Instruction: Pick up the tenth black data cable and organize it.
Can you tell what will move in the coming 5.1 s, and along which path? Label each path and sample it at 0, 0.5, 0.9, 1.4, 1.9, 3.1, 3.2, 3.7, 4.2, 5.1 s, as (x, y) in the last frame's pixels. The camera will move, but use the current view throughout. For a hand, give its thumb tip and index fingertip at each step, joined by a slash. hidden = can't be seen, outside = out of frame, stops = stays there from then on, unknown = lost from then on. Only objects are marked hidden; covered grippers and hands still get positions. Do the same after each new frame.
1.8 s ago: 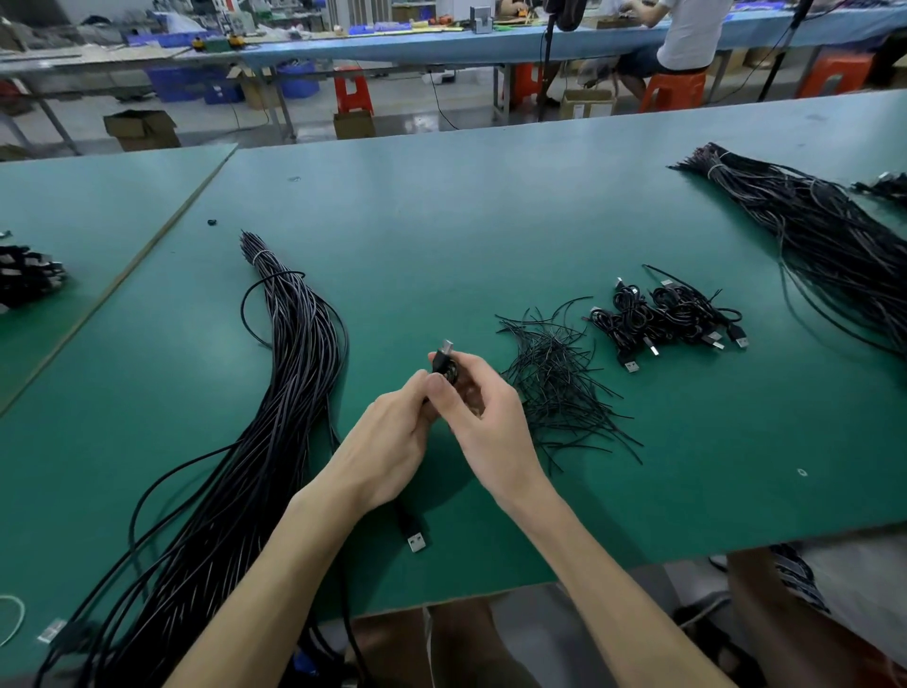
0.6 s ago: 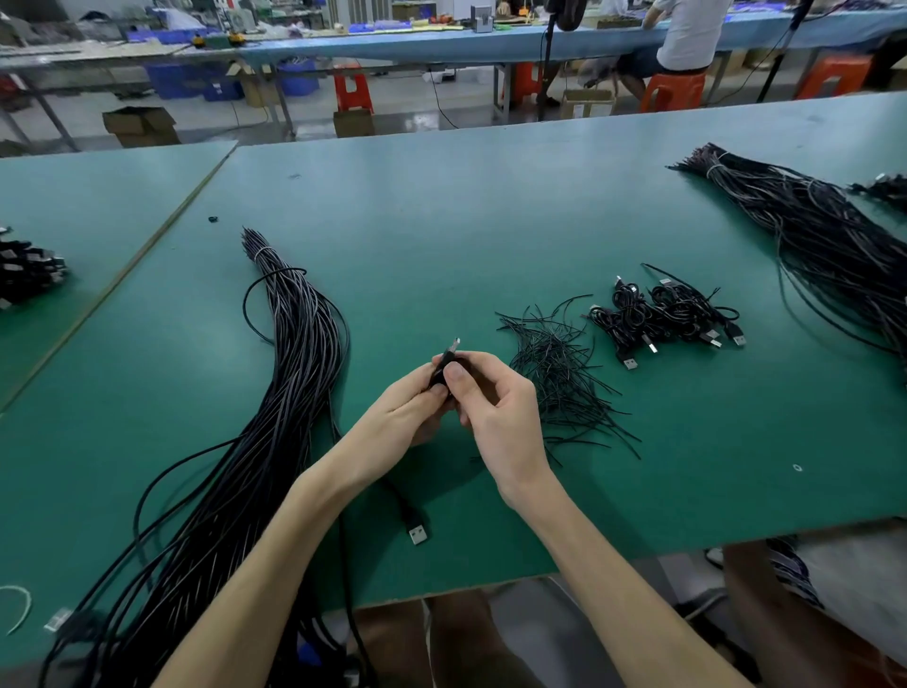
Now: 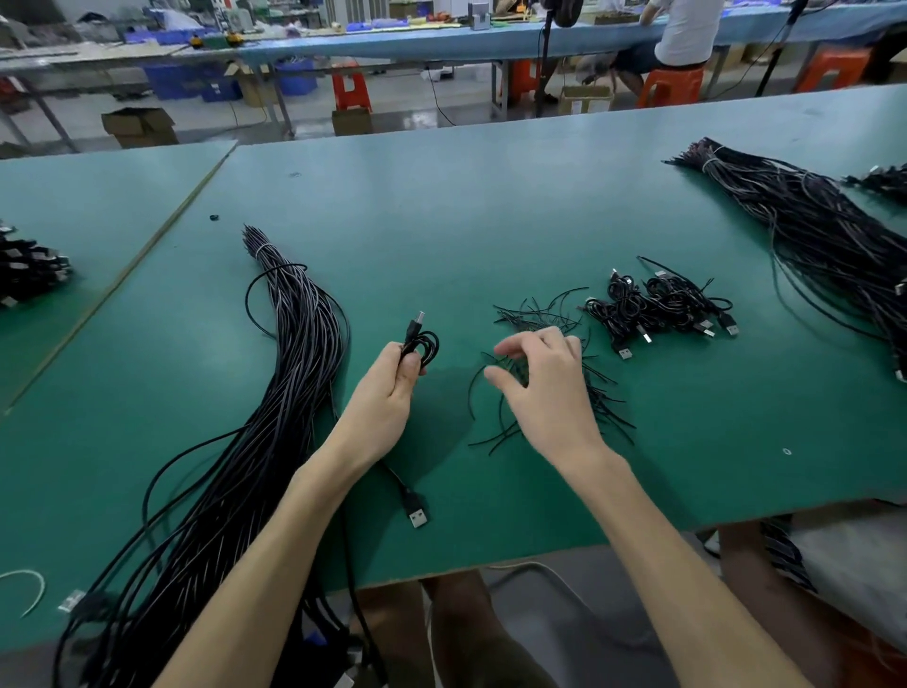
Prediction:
black USB data cable: (418, 348) (421, 351) (422, 353) (417, 352) (428, 359) (439, 368) (444, 370) (448, 368) (448, 371) (453, 363)
thin black twist tie: (471, 393) (471, 393) (452, 400) (462, 370) (416, 356) hidden hidden (428, 352) (427, 360) (433, 359)
left hand: (413, 353)/(415, 379) (411, 353)/(411, 379) (408, 356)/(413, 378) (406, 359)/(412, 373) (421, 369)/(413, 381) (435, 355)/(441, 396) (437, 355)/(439, 397) (436, 356)/(439, 394) (423, 353)/(414, 374) (428, 358)/(425, 374)
right hand: (489, 366)/(499, 351) (492, 373)/(497, 347) (465, 403)/(481, 392) (483, 380)/(480, 378) (432, 371)/(448, 348) (438, 387)/(426, 357) (437, 388)/(422, 366) (434, 382)/(427, 370) (434, 383)/(432, 371) (439, 379)/(443, 359)

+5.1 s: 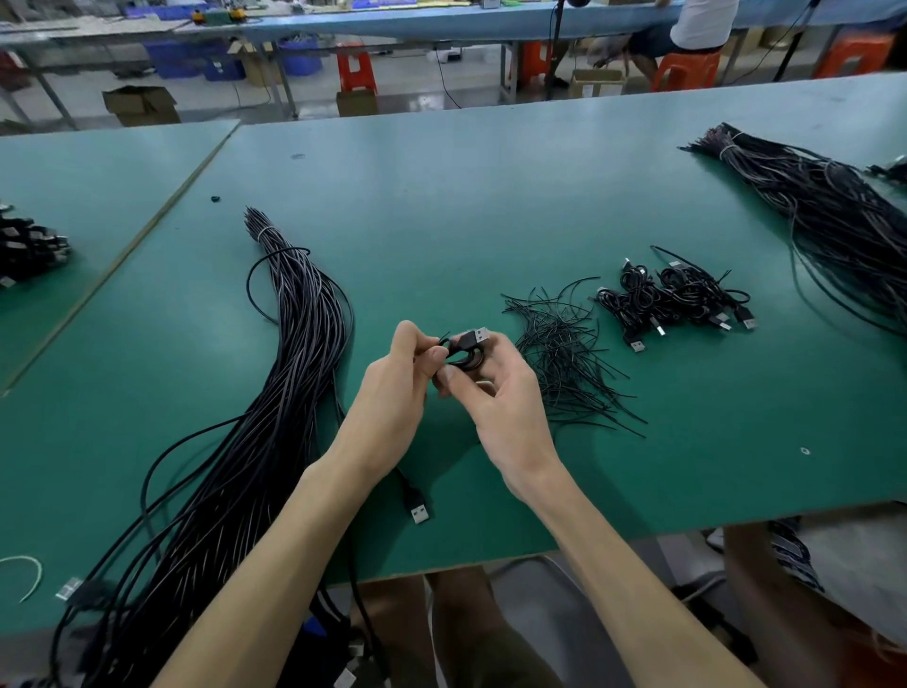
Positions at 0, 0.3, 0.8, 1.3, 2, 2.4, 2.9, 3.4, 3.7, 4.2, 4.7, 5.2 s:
black USB data cable: (461, 353) (460, 354) (467, 361) (457, 355) (460, 347) (458, 347) (444, 352) (454, 347) (429, 365) (426, 358) (436, 348) (429, 342)
left hand: (435, 347)/(431, 364) (435, 348)/(430, 365) (440, 357)/(457, 368) (431, 359)/(446, 367) (434, 351)/(444, 359) (439, 351)/(467, 351) (433, 359)/(447, 373) (435, 363)/(459, 366) (448, 355)/(437, 390) (453, 354)/(430, 393) (450, 353)/(446, 378) (428, 346)/(438, 380)
right hand: (446, 370)/(451, 349) (442, 373)/(444, 340) (446, 369)/(453, 358) (448, 367)/(455, 342) (452, 367)/(449, 364) (453, 365)/(455, 377) (463, 391)/(452, 384) (457, 367)/(453, 378) (458, 382)/(449, 391) (450, 384)/(442, 391) (446, 376)/(449, 386) (440, 373)/(440, 384)

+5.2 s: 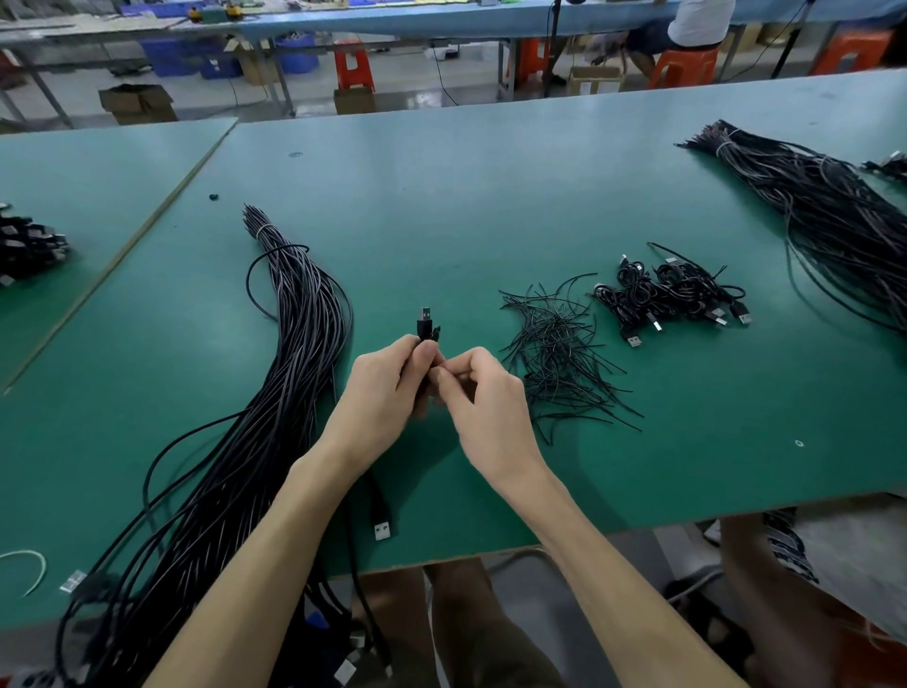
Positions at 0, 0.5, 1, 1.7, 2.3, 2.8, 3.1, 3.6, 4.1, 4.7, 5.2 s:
black USB data cable: (427, 338) (434, 343) (451, 346) (456, 349) (447, 349) (398, 401) (429, 367) (433, 354) (441, 356) (433, 354) (388, 405)
left hand: (427, 342)/(436, 375) (432, 347)/(426, 377) (428, 351)/(447, 348) (443, 366)/(448, 332) (437, 358)/(453, 343) (425, 353)/(418, 370) (415, 359)/(441, 347) (431, 349)/(435, 367) (409, 343)/(434, 340) (423, 347)/(441, 351) (421, 361)/(421, 376)
right hand: (438, 369)/(438, 379) (433, 371)/(433, 403) (452, 352)/(451, 384) (466, 357)/(473, 389) (453, 357)/(455, 389) (426, 380)/(432, 404) (453, 361)/(459, 388) (443, 365)/(447, 391) (453, 359)/(449, 388) (446, 365)/(454, 392) (420, 386)/(424, 404)

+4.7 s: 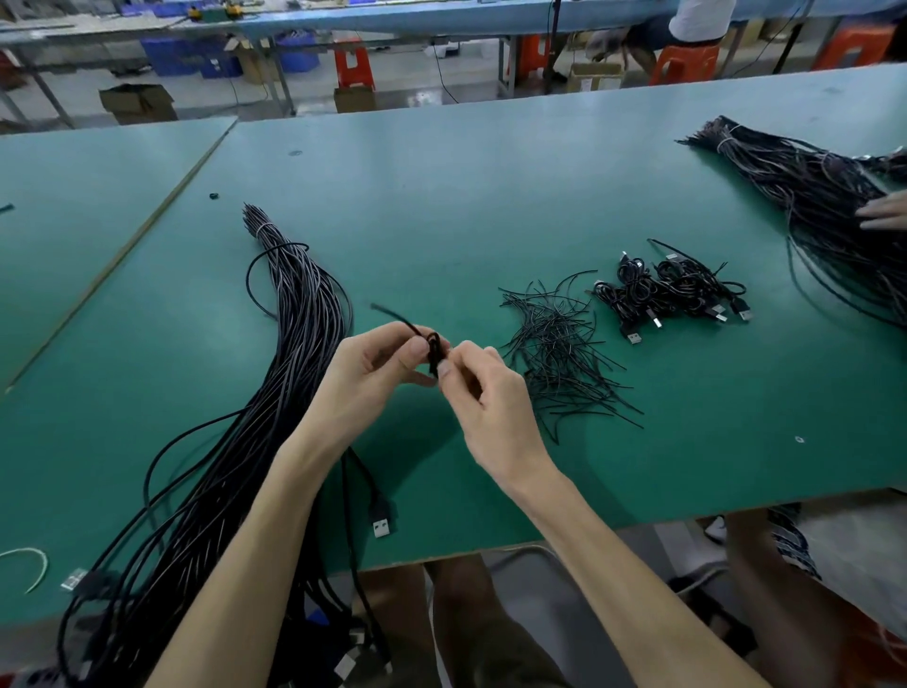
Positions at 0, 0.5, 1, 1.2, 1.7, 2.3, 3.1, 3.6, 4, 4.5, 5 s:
black USB data cable: (432, 352) (388, 402) (431, 360) (439, 351) (443, 344) (453, 354) (457, 354) (462, 355) (461, 358) (457, 351) (438, 340)
left hand: (422, 344)/(441, 348) (420, 359)/(421, 374) (436, 375)/(446, 344) (424, 359)/(441, 335) (425, 347)/(443, 341) (434, 342)/(449, 362) (439, 359)/(445, 386) (444, 351)/(454, 387) (446, 357)/(452, 396) (447, 364)/(457, 379) (424, 344)/(438, 349)
right hand: (446, 362)/(454, 390) (420, 383)/(424, 402) (452, 353)/(455, 380) (446, 354)/(447, 372) (444, 353)/(452, 370) (451, 358)/(456, 352) (453, 354)/(461, 359) (457, 339)/(458, 351) (453, 347)/(464, 321) (472, 343)/(463, 331) (475, 348)/(465, 330)

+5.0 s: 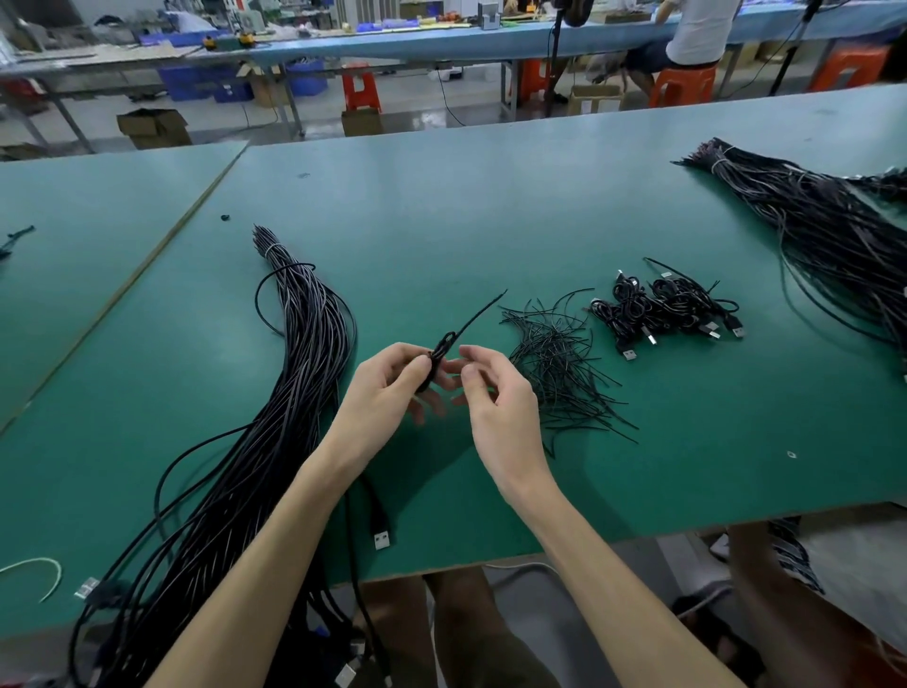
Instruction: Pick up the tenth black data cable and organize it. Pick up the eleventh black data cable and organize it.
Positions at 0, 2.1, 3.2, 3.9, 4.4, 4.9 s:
black USB data cable: (437, 357) (645, 321) stops
black USB data cable: hidden hidden (341, 402) (458, 313) (536, 334) (483, 328)
left hand: (424, 362)/(437, 366) (507, 292)/(527, 285) (342, 345)/(339, 355) (479, 283)/(478, 294) (430, 410)/(433, 435) (429, 328)/(442, 342)
right hand: (473, 365)/(464, 348) (448, 380)/(439, 385) (447, 382)/(435, 383) (418, 379)/(410, 392) (512, 357)/(498, 355) (467, 378)/(450, 367)

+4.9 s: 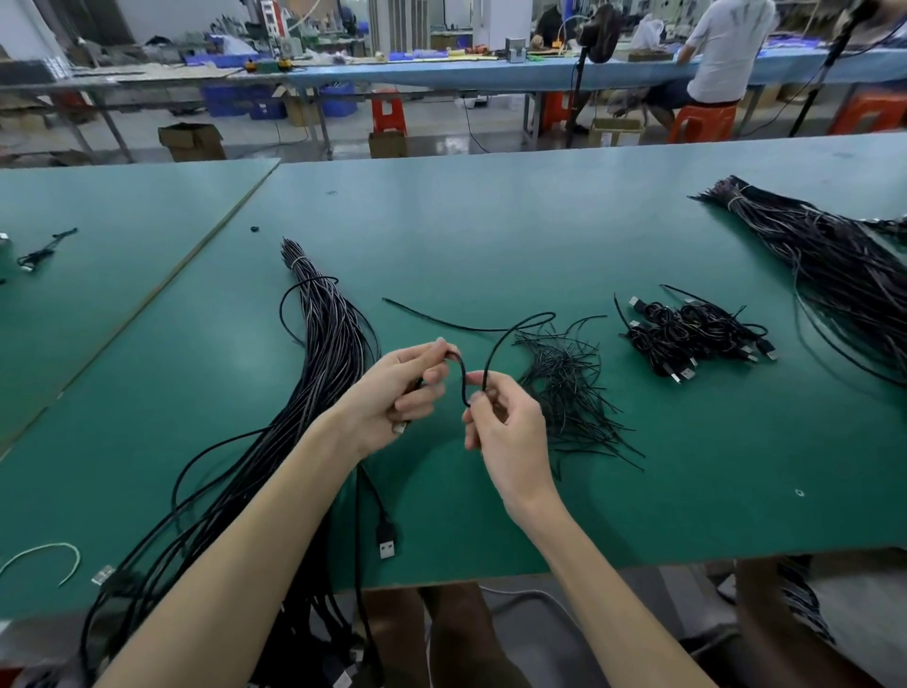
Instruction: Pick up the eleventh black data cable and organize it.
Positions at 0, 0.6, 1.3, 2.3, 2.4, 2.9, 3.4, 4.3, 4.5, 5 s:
black USB data cable: (496, 348) (491, 358) (495, 369) (506, 392) (501, 397) (507, 395) (497, 391) (453, 416) (454, 413) (474, 392)
left hand: (444, 344)/(456, 359) (387, 317)/(418, 312) (377, 322)/(373, 328) (392, 313)/(402, 343) (391, 315)/(405, 341) (375, 314)/(374, 342) (459, 380)/(445, 402) (406, 333)/(453, 341) (373, 321)/(399, 328) (463, 394)/(446, 430)
right hand: (478, 395)/(463, 383) (479, 390)/(464, 375) (466, 391)/(469, 373) (426, 412)/(425, 396) (423, 412)/(421, 413) (434, 401)/(434, 433) (473, 391)/(455, 388) (432, 398)/(426, 412) (435, 402)/(431, 427) (468, 406)/(455, 384)

